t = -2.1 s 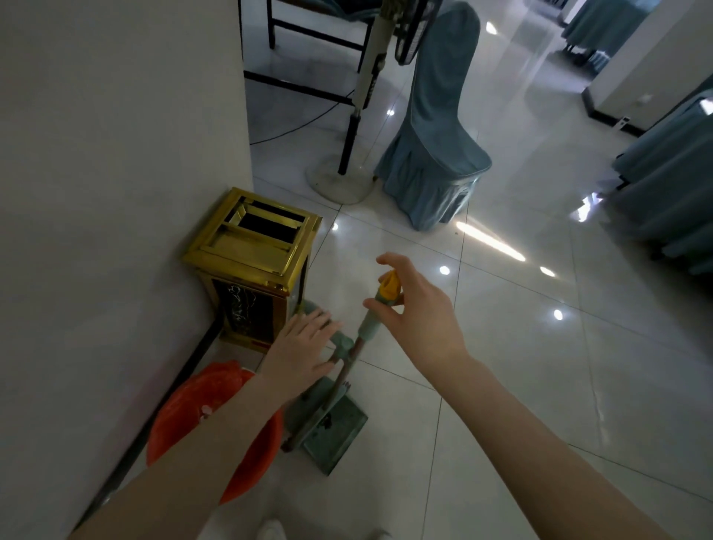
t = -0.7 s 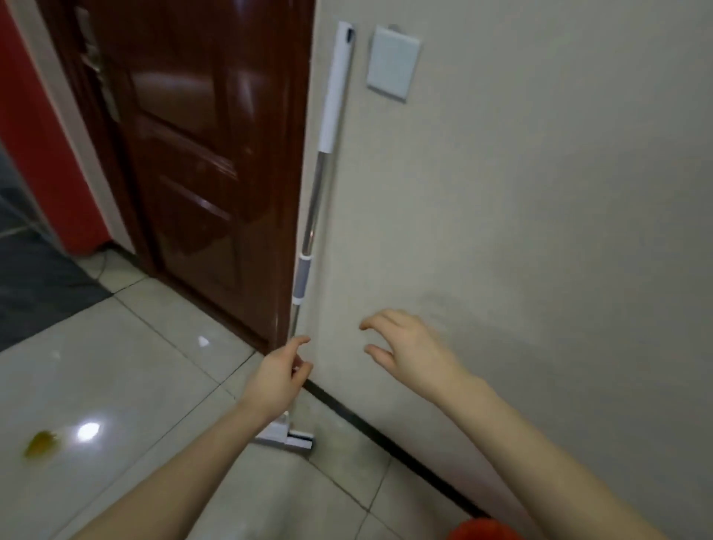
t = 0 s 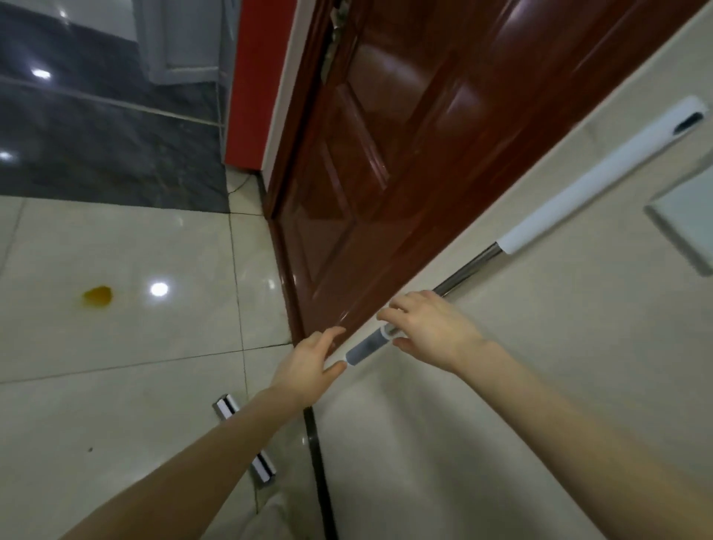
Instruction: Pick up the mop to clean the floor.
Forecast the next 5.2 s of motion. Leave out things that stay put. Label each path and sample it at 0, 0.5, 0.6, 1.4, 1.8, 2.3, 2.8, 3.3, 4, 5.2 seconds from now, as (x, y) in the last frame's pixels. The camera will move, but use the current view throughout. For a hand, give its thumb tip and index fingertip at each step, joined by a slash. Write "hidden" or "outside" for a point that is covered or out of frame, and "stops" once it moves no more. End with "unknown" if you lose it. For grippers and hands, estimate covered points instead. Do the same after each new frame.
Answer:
white sponge mop with metal handle: (365, 347) (389, 332) (388, 331) (269, 297) (170, 316) (141, 403) outside outside outside (118, 425)
left hand: (347, 358)/(342, 324) (386, 343)/(375, 318) (384, 342)/(374, 321) (284, 320)/(283, 298) (197, 341)/(213, 321) (173, 410)/(195, 401) (143, 515)/(163, 485) outside/(159, 522) (206, 527)/(182, 501) (151, 442)/(136, 417)
right hand: (392, 336)/(378, 314) (416, 307)/(395, 303) (416, 300)/(396, 298) (309, 270)/(300, 274) (228, 325)/(228, 328) (192, 428)/(198, 428) outside outside outside outside/(153, 496)

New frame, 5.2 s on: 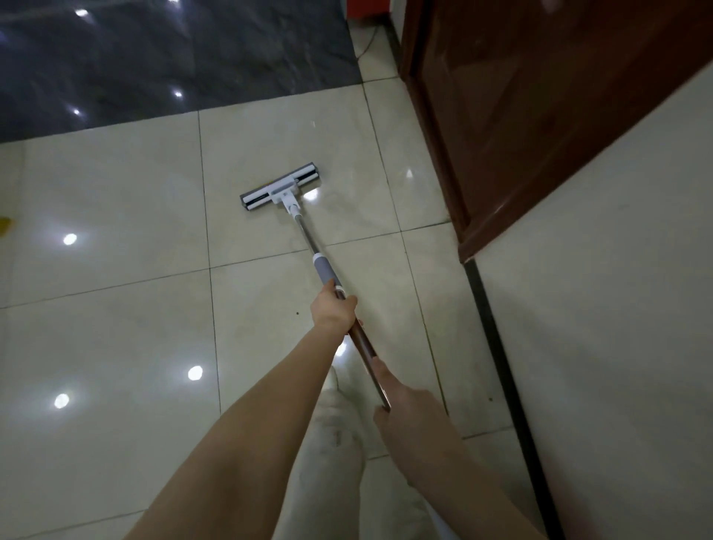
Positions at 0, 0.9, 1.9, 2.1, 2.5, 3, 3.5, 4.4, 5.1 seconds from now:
white sponge mop with metal handle: (326, 272) (277, 218) (311, 257) (273, 194) (221, 113) (236, 128) (312, 242) (392, 418) (231, 235)
left hand: (349, 299)/(331, 277) (303, 246)/(295, 235) (338, 281)/(332, 275) (303, 224)/(299, 221) (254, 143)/(249, 142) (265, 156)/(256, 151) (344, 268)/(333, 257) (437, 432)/(403, 391) (284, 257)/(271, 239)
right hand: (378, 393)/(372, 343) (316, 318)/(313, 272) (372, 370)/(364, 319) (320, 282)/(318, 242) (250, 168)/(248, 142) (270, 185)/(268, 162) (378, 357)/(366, 296) outside/(500, 535) (313, 337)/(288, 279)

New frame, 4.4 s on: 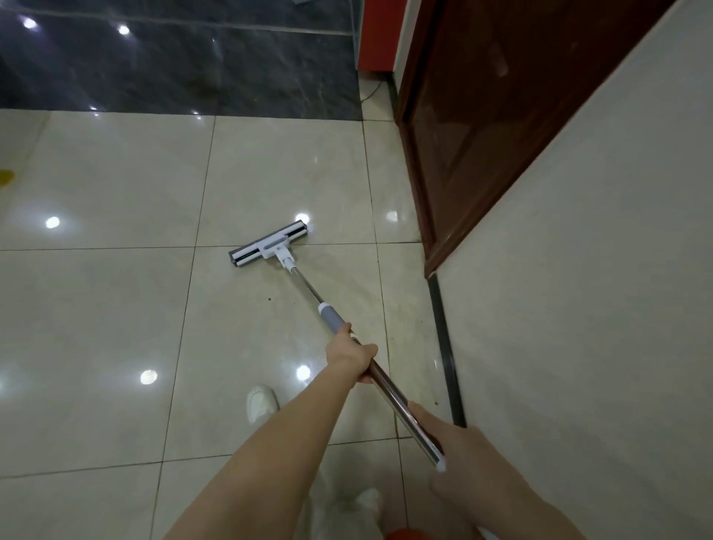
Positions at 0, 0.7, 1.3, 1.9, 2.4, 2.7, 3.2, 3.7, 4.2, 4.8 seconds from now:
white sponge mop with metal handle: (333, 320) (231, 177) (192, 157) (92, 167) outside outside outside outside outside outside
left hand: (370, 350)/(348, 323) (269, 207)/(262, 196) (242, 188)/(230, 180) (168, 193)/(143, 188) (63, 161)/(44, 163) (35, 139)/(18, 142) (47, 108)/(37, 115) (15, 82)/(4, 89) outside outside
right hand: (426, 469)/(400, 394) (282, 248)/(271, 208) (255, 213)/(229, 181) (226, 202)/(189, 201) (86, 150)/(60, 151) (38, 115)/(11, 119) (45, 73)/(20, 77) (4, 50)/outside outside outside

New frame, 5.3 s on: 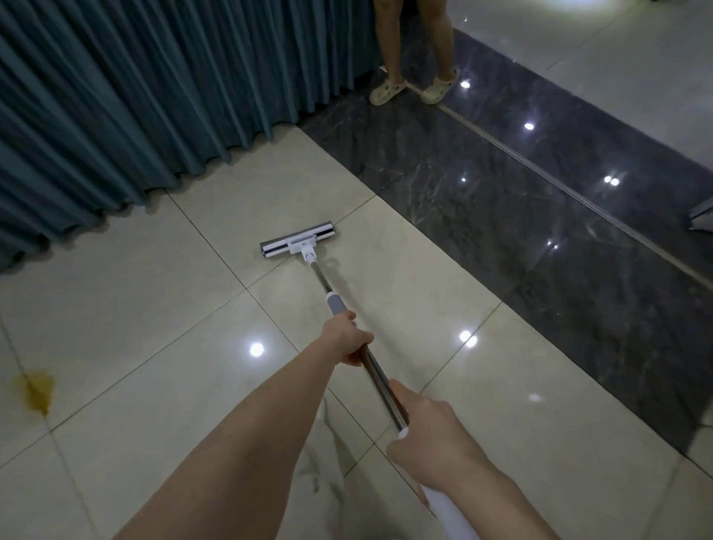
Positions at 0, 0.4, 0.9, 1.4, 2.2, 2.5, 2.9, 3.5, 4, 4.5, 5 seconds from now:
white sponge mop with metal handle: (338, 305) (345, 324) (304, 225) (264, 157) (260, 228) (262, 310) (237, 408) (35, 489) outside outside outside
left hand: (370, 339)/(355, 315) (371, 351)/(357, 329) (331, 254)/(322, 243) (286, 182)/(280, 177) (287, 261)/(280, 247) (297, 329)/(285, 312) (289, 403)/(270, 380) (142, 459)/(131, 419) outside outside outside
right hand: (400, 438)/(383, 378) (411, 467)/(386, 404) (341, 308)/(334, 269) (283, 202)/(280, 194) (286, 306)/(280, 268) (308, 416)/(298, 376) outside/(303, 507) outside outside outside outside

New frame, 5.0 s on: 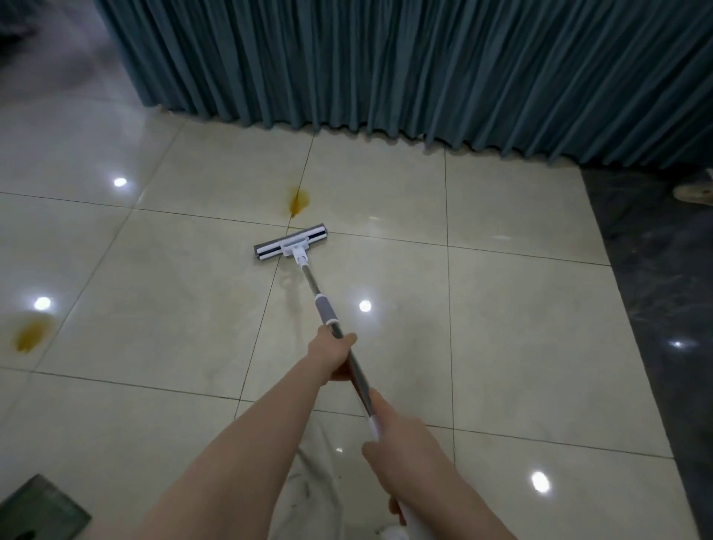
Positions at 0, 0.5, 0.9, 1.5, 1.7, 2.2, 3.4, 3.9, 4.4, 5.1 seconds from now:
white sponge mop with metal handle: (326, 311) (291, 253) (266, 173) (266, 162) (284, 183) (352, 271) (270, 105) (253, 123) (296, 196) (312, 200)
left hand: (353, 338)/(338, 332) (313, 287)/(310, 278) (287, 203)/(285, 202) (289, 193)/(283, 194) (312, 213)/(303, 215) (383, 307)/(367, 299) (288, 134)/(287, 131) (270, 153)/(273, 152) (321, 226)/(321, 222) (345, 223)/(344, 221)
right hand: (373, 442)/(356, 378) (299, 323)/(308, 301) (280, 226)/(278, 203) (287, 209)/(282, 190) (315, 241)/(311, 214) (400, 384)/(397, 333) (285, 140)/(280, 128) (264, 167)/(265, 153) (350, 254)/(331, 230) (391, 242)/(366, 220)

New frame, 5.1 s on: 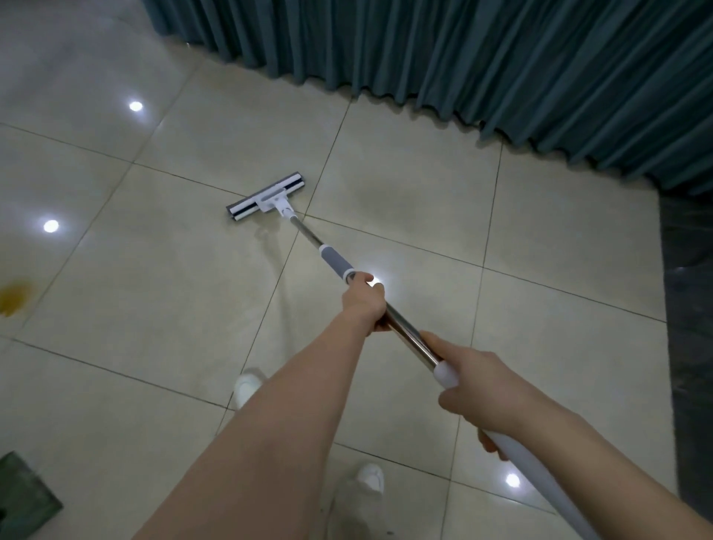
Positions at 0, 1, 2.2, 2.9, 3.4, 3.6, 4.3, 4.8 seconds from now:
white sponge mop with metal handle: (336, 262) (81, 91) (165, 370) (23, 315) outside outside outside outside
left hand: (376, 286)/(375, 279) (126, 113)/(139, 121) (237, 357)/(248, 357) (105, 307)/(120, 305) outside outside (22, 402)/(39, 400) (84, 451)/(99, 445)
right hand: (445, 384)/(410, 326) (84, 147)/(87, 141) (321, 463)/(263, 402) (143, 378)/(91, 356) outside outside (30, 506)/outside outside/(65, 534)

